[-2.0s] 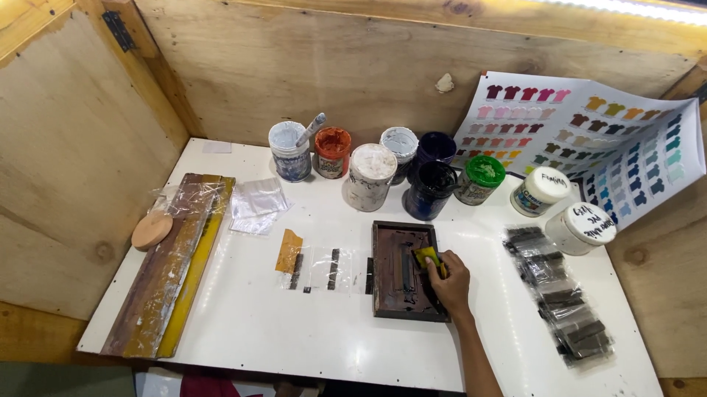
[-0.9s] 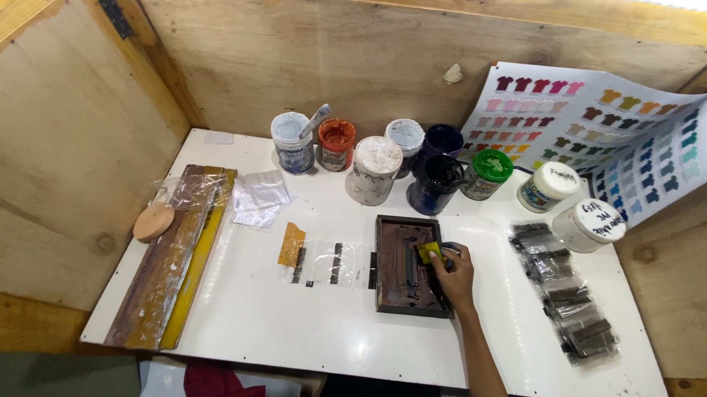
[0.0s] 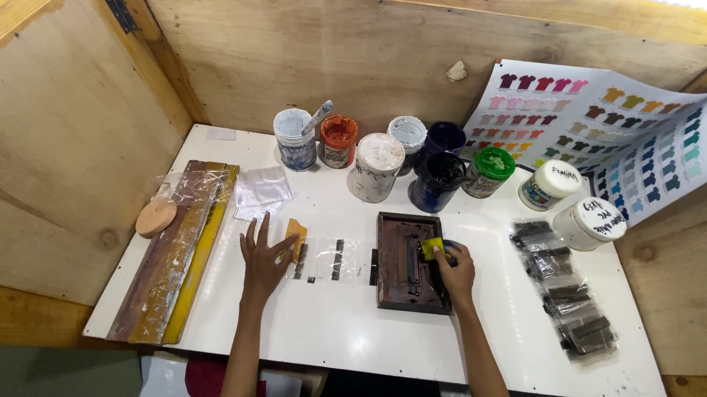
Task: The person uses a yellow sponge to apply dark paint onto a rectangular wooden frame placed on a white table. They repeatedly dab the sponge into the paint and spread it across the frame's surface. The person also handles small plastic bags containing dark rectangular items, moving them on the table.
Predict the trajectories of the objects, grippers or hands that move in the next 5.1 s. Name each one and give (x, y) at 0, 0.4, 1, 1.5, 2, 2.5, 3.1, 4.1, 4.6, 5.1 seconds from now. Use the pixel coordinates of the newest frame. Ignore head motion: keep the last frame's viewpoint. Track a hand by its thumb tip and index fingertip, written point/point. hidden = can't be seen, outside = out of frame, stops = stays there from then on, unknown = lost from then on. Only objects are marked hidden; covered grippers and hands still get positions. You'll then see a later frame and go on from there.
yellow sponge squeegee: (432, 248) (425, 226) (412, 225) (234, 247) stops
dark rectangular wooden screen frame: (412, 264) (412, 264) (412, 264) (412, 264) (412, 264) (416, 262) (430, 265) (214, 291) stops
left hand: (289, 247)/(298, 238) (291, 248)/(298, 239) (289, 248)/(299, 239) (287, 250)/(299, 238) (288, 249)/(298, 240) (290, 249)/(296, 240) (287, 245)/(294, 236) (163, 343)/(153, 329) (156, 342)/(149, 334) (274, 267)/(281, 251)
right hand: (435, 247)/(439, 246) (428, 227)/(435, 227) (417, 225)/(422, 214) (432, 231)/(448, 226) (432, 239)/(442, 232) (436, 237)/(443, 232) (449, 238)/(453, 231) (253, 257)/(262, 252) (253, 257)/(273, 244) (423, 249)/(423, 244)

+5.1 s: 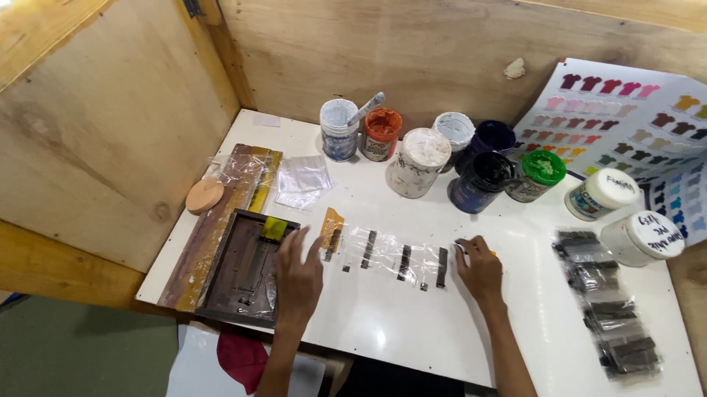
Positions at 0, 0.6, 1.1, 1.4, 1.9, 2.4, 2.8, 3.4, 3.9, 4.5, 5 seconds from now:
plastic bag strip with dark bars: (386, 256) (386, 256) (389, 258) (389, 258) (391, 258) (388, 258) (389, 257) (389, 257) (393, 256) (506, 283) (600, 297)
left hand: (314, 253)/(322, 238) (328, 233)/(328, 231) (328, 229)/(329, 224) (330, 229)/(331, 228) (335, 232)/(337, 230) (334, 227)/(321, 223) (349, 231)/(336, 235) (335, 230)/(332, 233) (338, 229)/(338, 232) (457, 226)/(447, 233) (563, 226)/(551, 231)
right hand: (459, 248)/(460, 243) (459, 260)/(459, 253) (459, 262)/(461, 254) (460, 262)/(461, 254) (460, 259)/(461, 254) (461, 255)/(465, 246) (454, 252)/(460, 242) (459, 250)/(463, 239) (467, 249)/(469, 238) (590, 302)/(617, 298) (682, 359)/(705, 355)

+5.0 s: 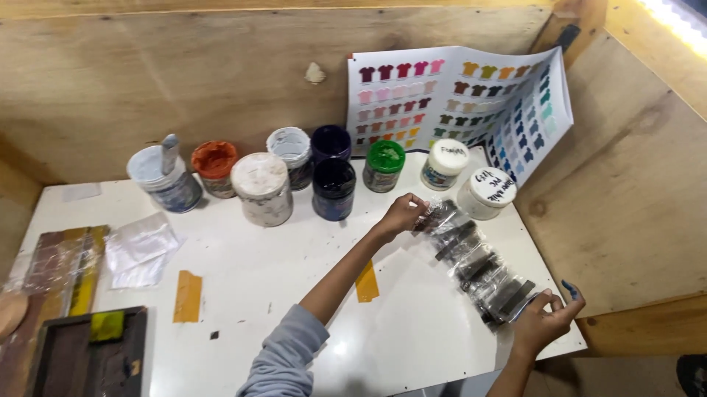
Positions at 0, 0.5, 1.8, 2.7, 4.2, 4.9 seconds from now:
clear plastic bag strip: (141, 246) (141, 246) (141, 246) (178, 228) (99, 242) outside
left hand: (429, 201)/(422, 208) (446, 184)/(439, 188) (425, 212)/(419, 200) (177, 249)/(174, 232) (67, 232)/(56, 241) outside
right hand: (550, 297)/(565, 287) (558, 300)/(572, 290) (551, 293)/(553, 296) (360, 272)/(361, 258) (326, 268)/(323, 254) (322, 271)/(320, 257)

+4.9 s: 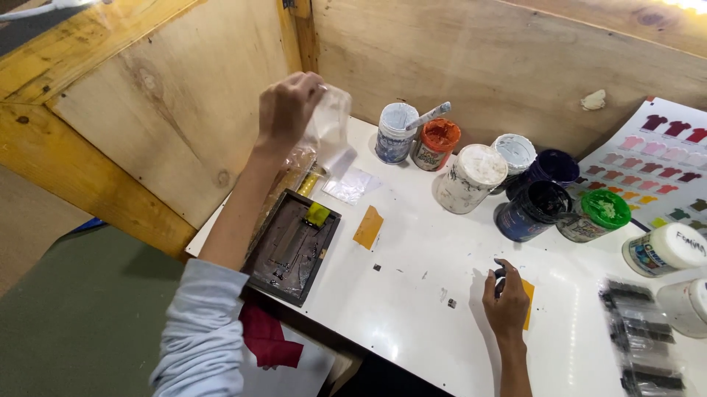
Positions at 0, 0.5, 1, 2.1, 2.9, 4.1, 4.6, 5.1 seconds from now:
clear plastic bag strip: (330, 124) (417, 213) (445, 321) (477, 281) (464, 276) stops
clear plastic bag strip: (335, 157) (337, 159) (340, 161) (340, 161) (347, 156) (314, 160) (326, 156) (326, 156)
left hand: (324, 89)/(319, 86) (412, 174)/(397, 172) (460, 265)/(445, 261) (426, 250)/(422, 243) (348, 166)/(351, 162) (332, 122)/(340, 120) (242, 110)/(268, 104) (334, 174)/(351, 190)
right hand: (492, 274)/(497, 262) (461, 264)/(473, 247) (515, 268)/(527, 247) (549, 253)/(540, 252) (516, 249)/(521, 245) (419, 295)/(429, 253) (382, 391)/(395, 346) (418, 354)/(395, 341)

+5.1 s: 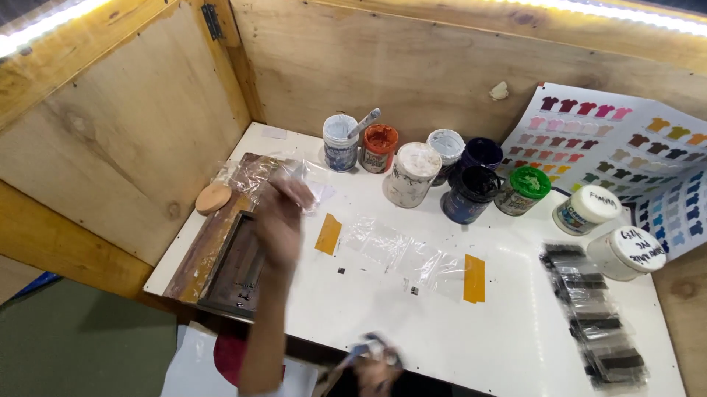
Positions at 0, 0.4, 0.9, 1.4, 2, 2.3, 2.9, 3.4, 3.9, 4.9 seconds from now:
left hand: (271, 185)/(289, 197) (378, 235)/(378, 226) (366, 241)/(361, 232) (360, 235)/(356, 227) (355, 230)/(364, 224) (355, 226)/(362, 219) (350, 237)/(359, 228) (345, 237)/(351, 229) (343, 235)/(348, 229) (337, 232)/(340, 225)
right hand: (390, 346)/(367, 338) (460, 253)/(476, 244) (462, 250)/(474, 241) (461, 250)/(471, 240) (458, 251)/(470, 240) (462, 253)/(476, 243) (469, 245)/(486, 236) (459, 245)/(475, 234) (457, 247)/(474, 236) (473, 245)/(484, 235)

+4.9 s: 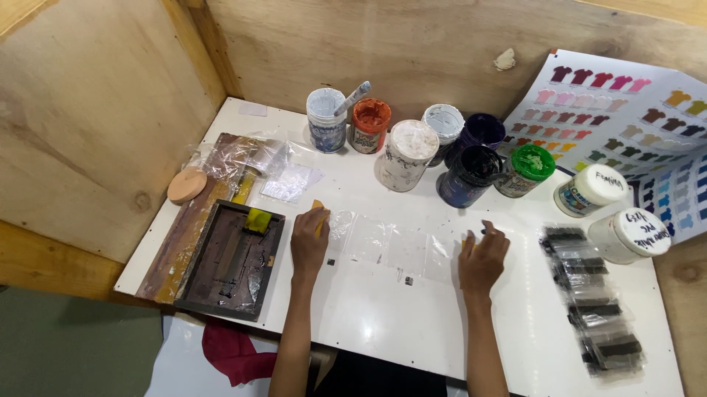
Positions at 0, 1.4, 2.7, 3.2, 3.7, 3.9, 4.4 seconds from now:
dark rectangular wooden screen frame: (232, 259) (305, 257) (442, 267) stops
left hand: (326, 223)/(329, 215) (290, 314)/(279, 298) (431, 315)/(420, 300) (427, 311)/(421, 298) (427, 312)/(421, 298) (426, 311)/(419, 298) (458, 317)/(420, 261)
right hand: (472, 234)/(484, 223) (500, 241)/(505, 235) (475, 243)/(488, 222) (473, 241)/(485, 223) (473, 241)/(483, 222) (472, 242)/(481, 223) (470, 239)/(471, 219)

